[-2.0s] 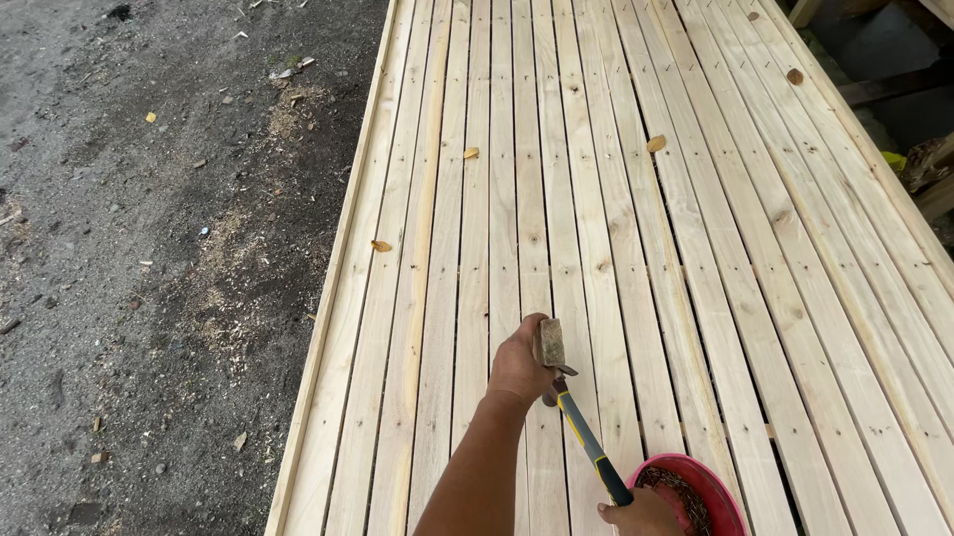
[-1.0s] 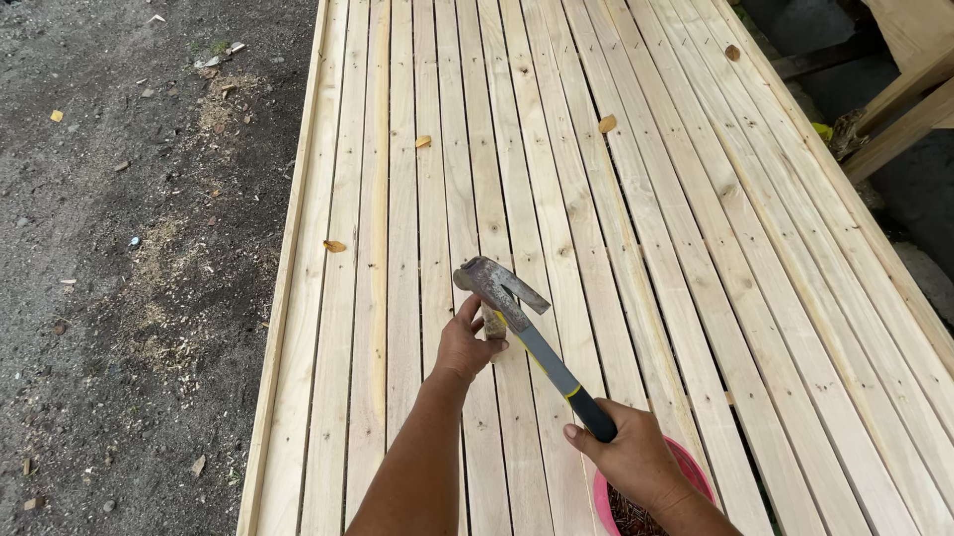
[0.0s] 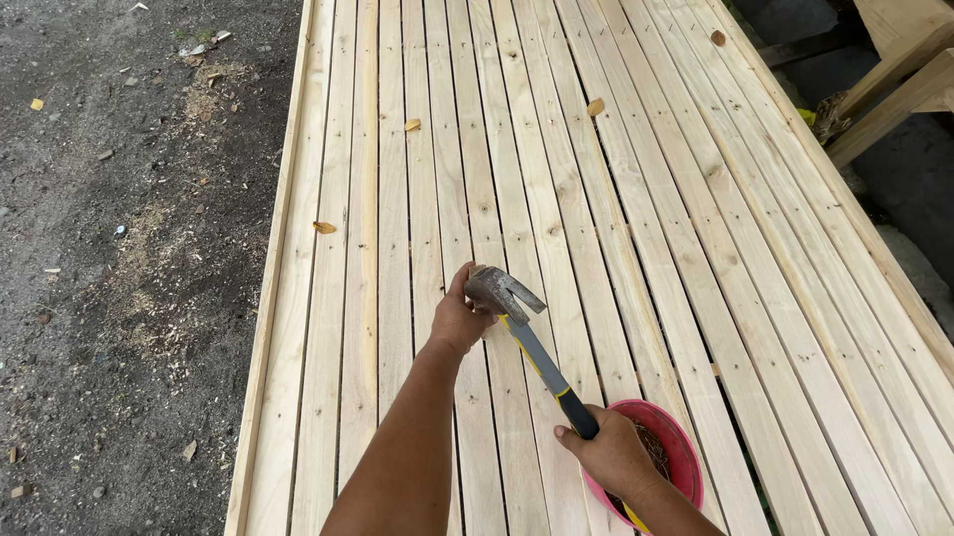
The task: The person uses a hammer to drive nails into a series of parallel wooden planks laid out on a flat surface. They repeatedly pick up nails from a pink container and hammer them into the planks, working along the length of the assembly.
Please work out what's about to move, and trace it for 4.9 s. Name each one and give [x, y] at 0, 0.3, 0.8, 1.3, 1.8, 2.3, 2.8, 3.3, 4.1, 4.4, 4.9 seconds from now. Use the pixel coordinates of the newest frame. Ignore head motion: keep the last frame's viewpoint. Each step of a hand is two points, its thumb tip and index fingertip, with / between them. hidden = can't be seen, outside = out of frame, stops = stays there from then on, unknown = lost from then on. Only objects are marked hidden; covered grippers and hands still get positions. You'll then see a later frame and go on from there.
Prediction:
claw hammer with yellow and black handle: [541, 362] [535, 372] [571, 419] [552, 435] [559, 435] [561, 437] [560, 454] [613, 459] [550, 373] [539, 342] [528, 369]
wooden wedge block: [480, 293] [478, 278] [485, 275] [483, 272] [491, 272] [492, 274] [489, 280] [489, 291] [496, 314] [505, 357] [495, 361]
left hand: [499, 319]/[477, 262] [493, 309]/[471, 257] [498, 305]/[475, 247] [498, 303]/[472, 244] [507, 305]/[477, 246] [508, 308]/[480, 249] [507, 315]/[478, 257] [502, 325]/[478, 268] [522, 312]/[492, 298] [514, 334]/[504, 338] [511, 357]/[504, 372]
right hand: [556, 431]/[575, 436] [536, 434]/[546, 425] [556, 474]/[571, 486] [552, 488]/[569, 499] [549, 483]/[568, 497] [551, 487]/[569, 498] [561, 492]/[577, 503] [611, 507]/[622, 513] [526, 392]/[540, 418] [532, 339]/[532, 385] [517, 358]/[529, 404]

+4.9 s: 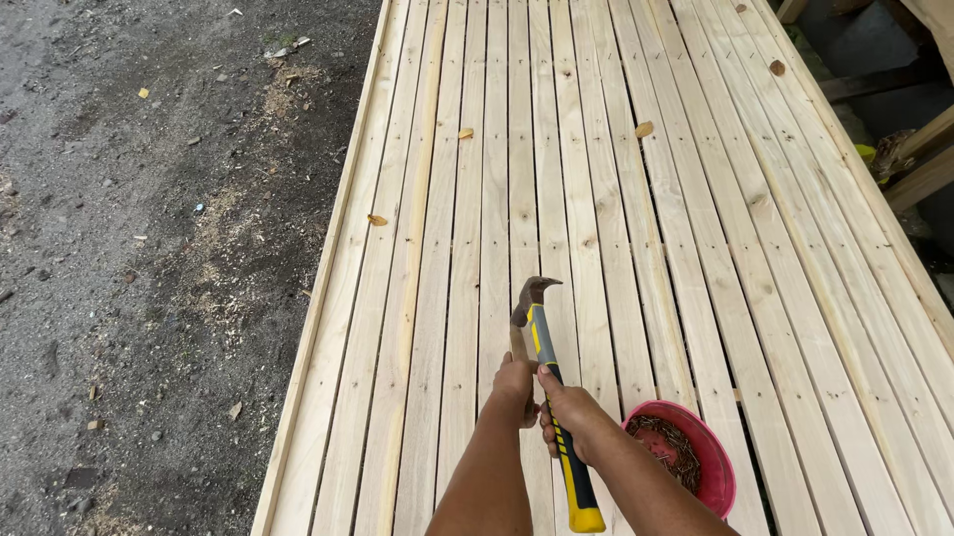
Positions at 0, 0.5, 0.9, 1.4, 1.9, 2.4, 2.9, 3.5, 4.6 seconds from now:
claw hammer with yellow and black handle: [550, 372] [568, 352] [593, 371] [630, 358] [627, 389] [621, 382] [624, 384] [628, 376] [617, 380]
wooden wedge block: [520, 362] [516, 357] [561, 378] [593, 370] [588, 393] [565, 386] [547, 374] [548, 360] [558, 336]
left hand: [536, 359]/[528, 373] [516, 338]/[518, 362] [564, 352]/[571, 382] [598, 339]/[599, 367] [595, 365]/[593, 391] [566, 366]/[568, 392] [542, 354]/[547, 377] [547, 344]/[553, 365] [576, 323]/[552, 308]
right hand: [541, 360]/[548, 405] [556, 351]/[569, 397] [582, 364]/[588, 413] [619, 355]/[637, 405] [615, 391]/[632, 438] [613, 389]/[628, 433] [616, 392]/[632, 433] [621, 382]/[636, 422] [612, 388]/[631, 428]

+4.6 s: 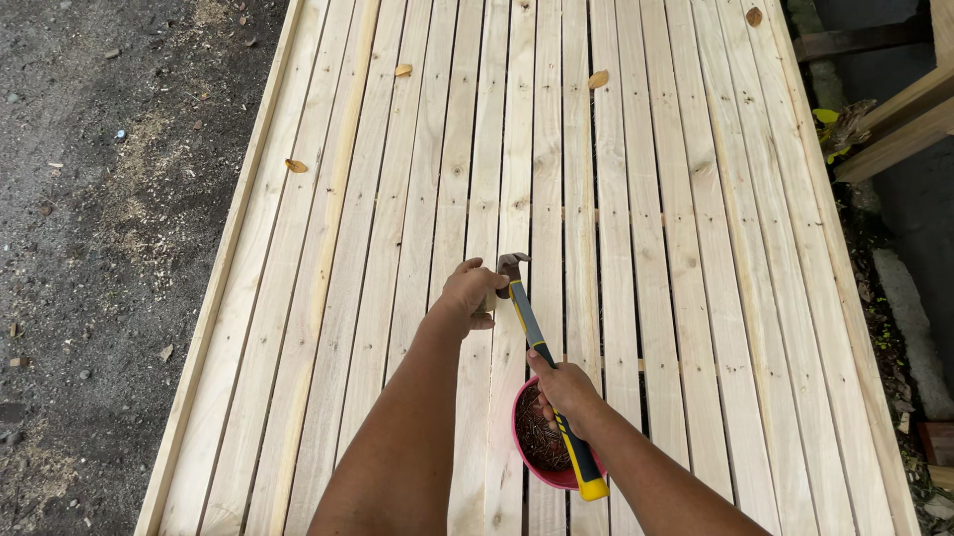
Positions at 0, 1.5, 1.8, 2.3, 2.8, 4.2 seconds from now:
claw hammer with yellow and black handle: [537, 344] [558, 303] [544, 309] [550, 319] [546, 334] [549, 337]
wooden wedge block: [486, 298] [495, 257] [490, 265] [489, 276] [489, 289] [487, 284]
left hand: [503, 286]/[485, 268] [514, 287]/[494, 231] [512, 289]/[490, 233] [509, 300]/[485, 243] [510, 303]/[491, 257] [509, 301]/[490, 270]
right hand: [531, 351]/[544, 390] [538, 349]/[556, 366] [545, 367]/[564, 377] [557, 377]/[583, 389] [557, 389]/[573, 393] [555, 391]/[564, 389]

